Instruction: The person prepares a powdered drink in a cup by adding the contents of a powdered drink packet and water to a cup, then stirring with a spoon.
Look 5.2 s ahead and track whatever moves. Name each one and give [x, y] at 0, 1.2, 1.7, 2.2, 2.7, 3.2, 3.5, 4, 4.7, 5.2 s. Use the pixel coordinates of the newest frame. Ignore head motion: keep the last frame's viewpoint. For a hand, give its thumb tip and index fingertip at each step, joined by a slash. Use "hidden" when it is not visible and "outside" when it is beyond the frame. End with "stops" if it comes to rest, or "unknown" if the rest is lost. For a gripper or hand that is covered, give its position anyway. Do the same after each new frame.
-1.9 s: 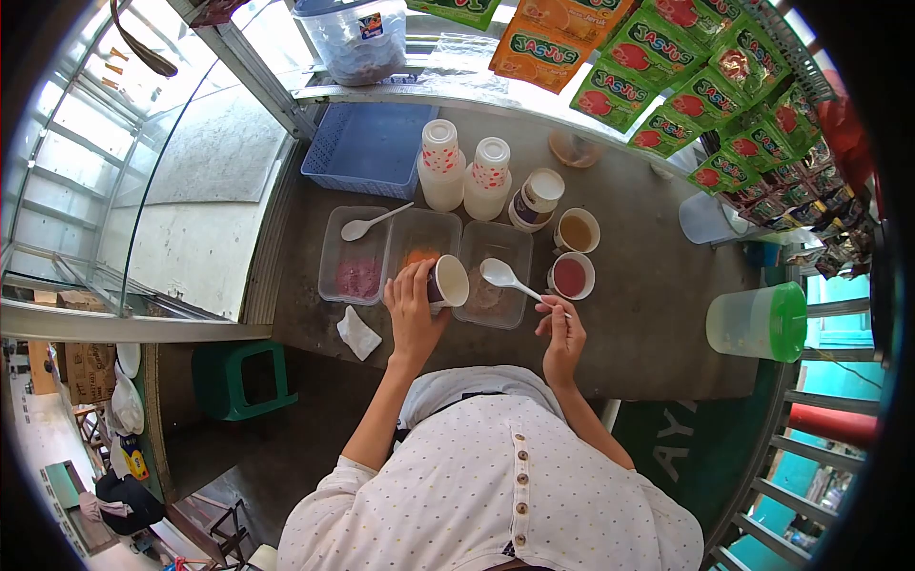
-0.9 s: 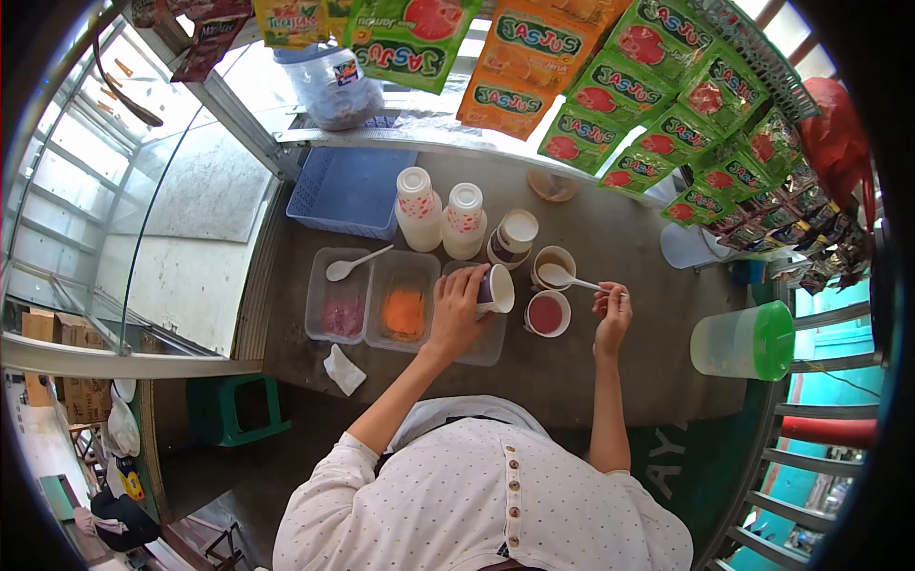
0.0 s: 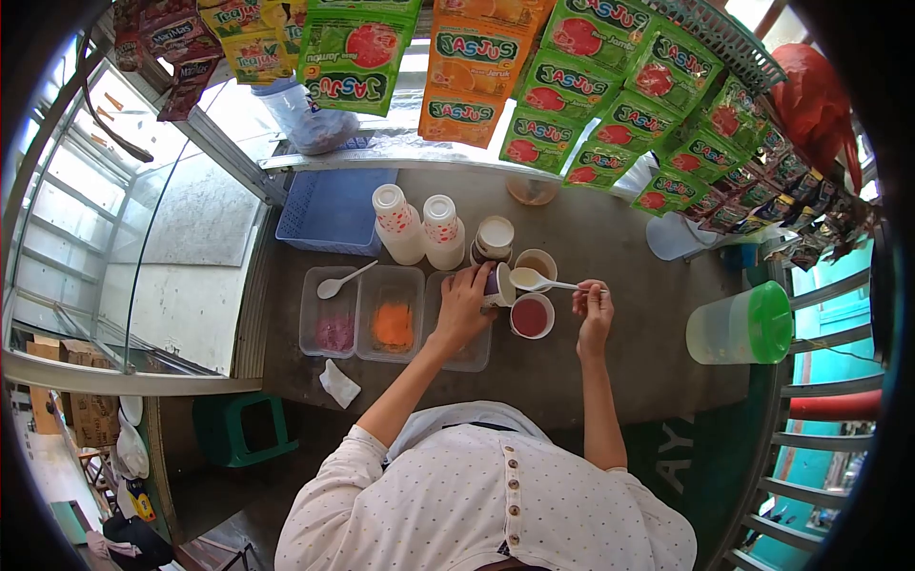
dark-patterned paper cup: [499, 284] [496, 284] [492, 286] [491, 284] [480, 299] [454, 341] [455, 348] [453, 355] [451, 371] [449, 370]
white plastic spoon: [548, 283] [548, 280] [555, 277] [553, 279] [516, 303] [466, 350] [458, 358] [454, 374] [453, 374] [444, 381]
left hand: [494, 313]/[491, 263] [491, 313]/[486, 263] [489, 314]/[481, 264] [488, 314]/[481, 265] [483, 326]/[469, 278] [472, 364]/[441, 313] [471, 374]/[443, 322] [470, 380]/[443, 329] [478, 386]/[434, 348] [476, 384]/[427, 349]
right hand: [597, 283]/[580, 286] [599, 286]/[582, 286] [594, 287]/[578, 286] [601, 290]/[586, 287] [554, 313]/[540, 312] [481, 373]/[473, 364] [473, 383]/[466, 375] [472, 392]/[465, 388] [461, 382]/[465, 378] [457, 399]/[456, 397]

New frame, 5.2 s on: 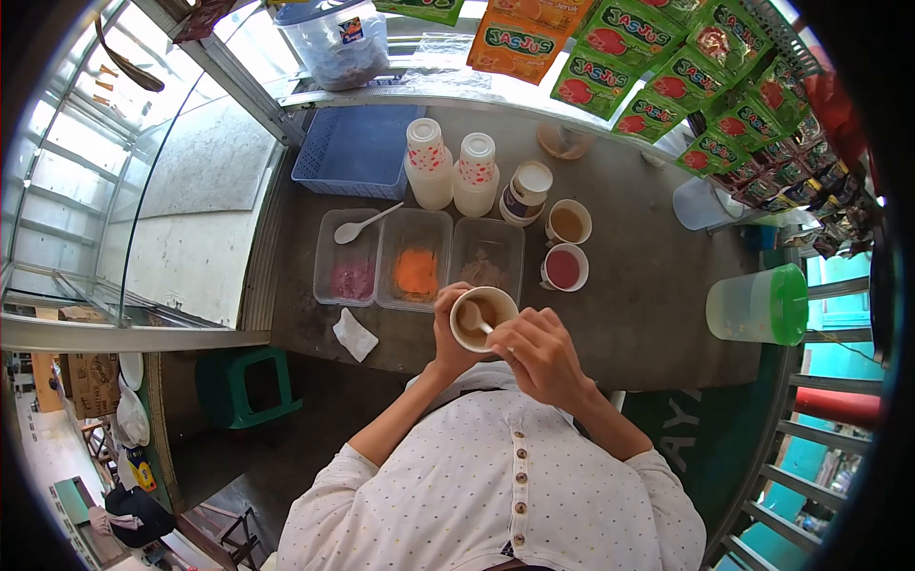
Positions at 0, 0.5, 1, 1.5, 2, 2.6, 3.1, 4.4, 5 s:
dark-patterned paper cup: [483, 318] [487, 314] [486, 311] [486, 307] [486, 303] [489, 307] [492, 309] [505, 321] [498, 323]
white plastic spoon: [485, 327] [503, 317] [484, 330] [500, 308] [503, 305] [509, 316] [510, 314] [504, 323] [495, 335]
right hand: [498, 347]/[499, 345] [510, 329]/[516, 328] [497, 360]/[498, 354] [510, 326]/[515, 324] [516, 339]/[512, 334] [518, 338]/[518, 335] [516, 333]/[514, 331] [514, 328]/[516, 328] [510, 350]/[510, 349]

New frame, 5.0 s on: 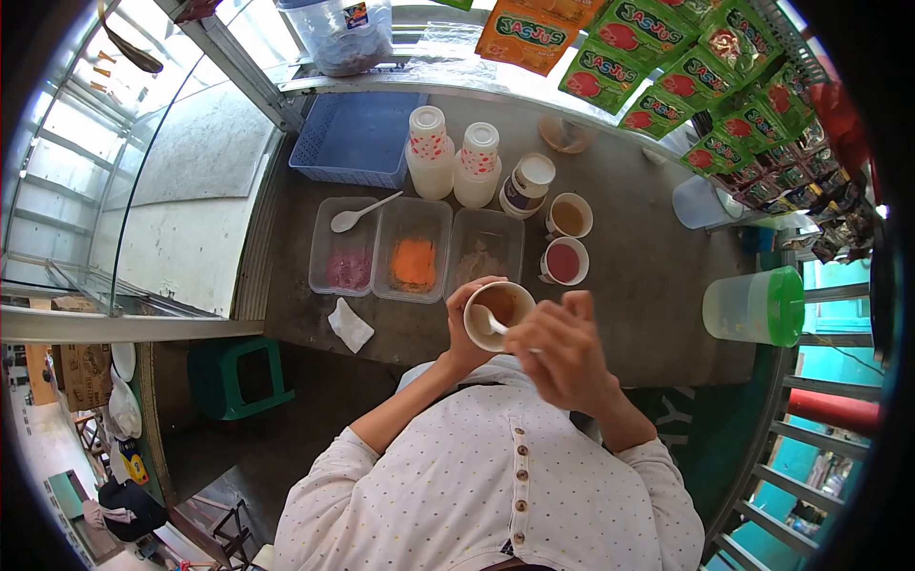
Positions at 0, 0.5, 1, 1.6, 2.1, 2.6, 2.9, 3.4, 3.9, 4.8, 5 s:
dark-patterned paper cup: [499, 315] [486, 311] [470, 308] [474, 311] [478, 313] [477, 315] [485, 318] [477, 315] [455, 310] [457, 313] [451, 304]
white plastic spoon: [499, 327] [500, 320] [472, 326] [472, 330] [471, 326] [483, 330] [494, 308] [478, 320] [470, 316] [468, 297] [464, 298]
left hand: [528, 339]/[478, 286] [526, 329]/[458, 288] [511, 321]/[443, 288] [510, 324]/[445, 289] [514, 328]/[450, 289] [514, 325]/[452, 294] [521, 330]/[460, 297] [512, 325]/[450, 298] [499, 316]/[431, 294] [498, 315]/[429, 296] [496, 306]/[424, 288]
right hand: [513, 343]/[514, 341] [518, 333]/[520, 328] [494, 344]/[498, 342] [489, 349]/[493, 344] [490, 347]/[495, 345] [509, 337]/[510, 337] [520, 310]/[515, 316] [506, 320]/[502, 326] [511, 304]/[500, 318] [513, 287]/[491, 300] [517, 288]/[492, 302]

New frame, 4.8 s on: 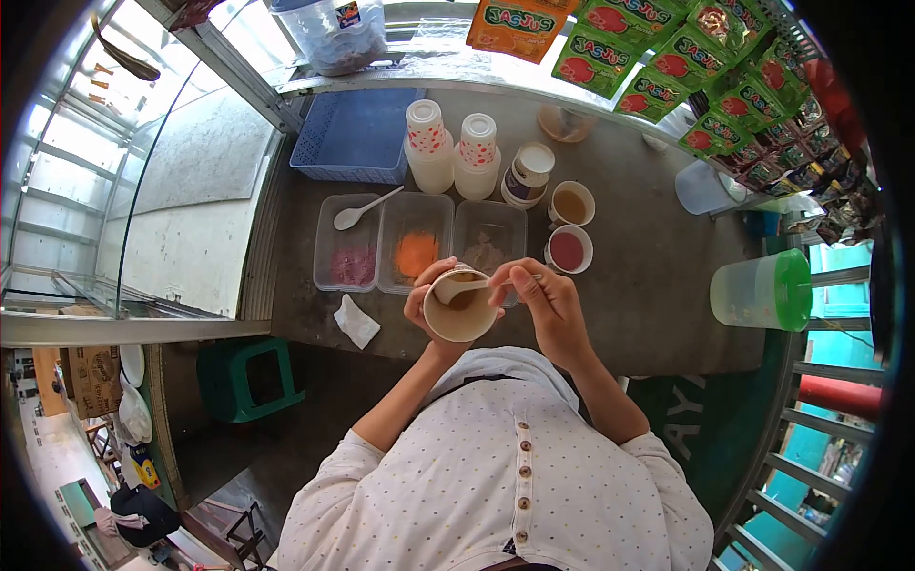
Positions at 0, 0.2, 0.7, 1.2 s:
white plastic spoon: [469, 285] [466, 287] [476, 292] [474, 306]
right hand: [514, 274]/[493, 289] [518, 275]/[494, 291] [502, 289]/[493, 299] [501, 302]/[494, 317]

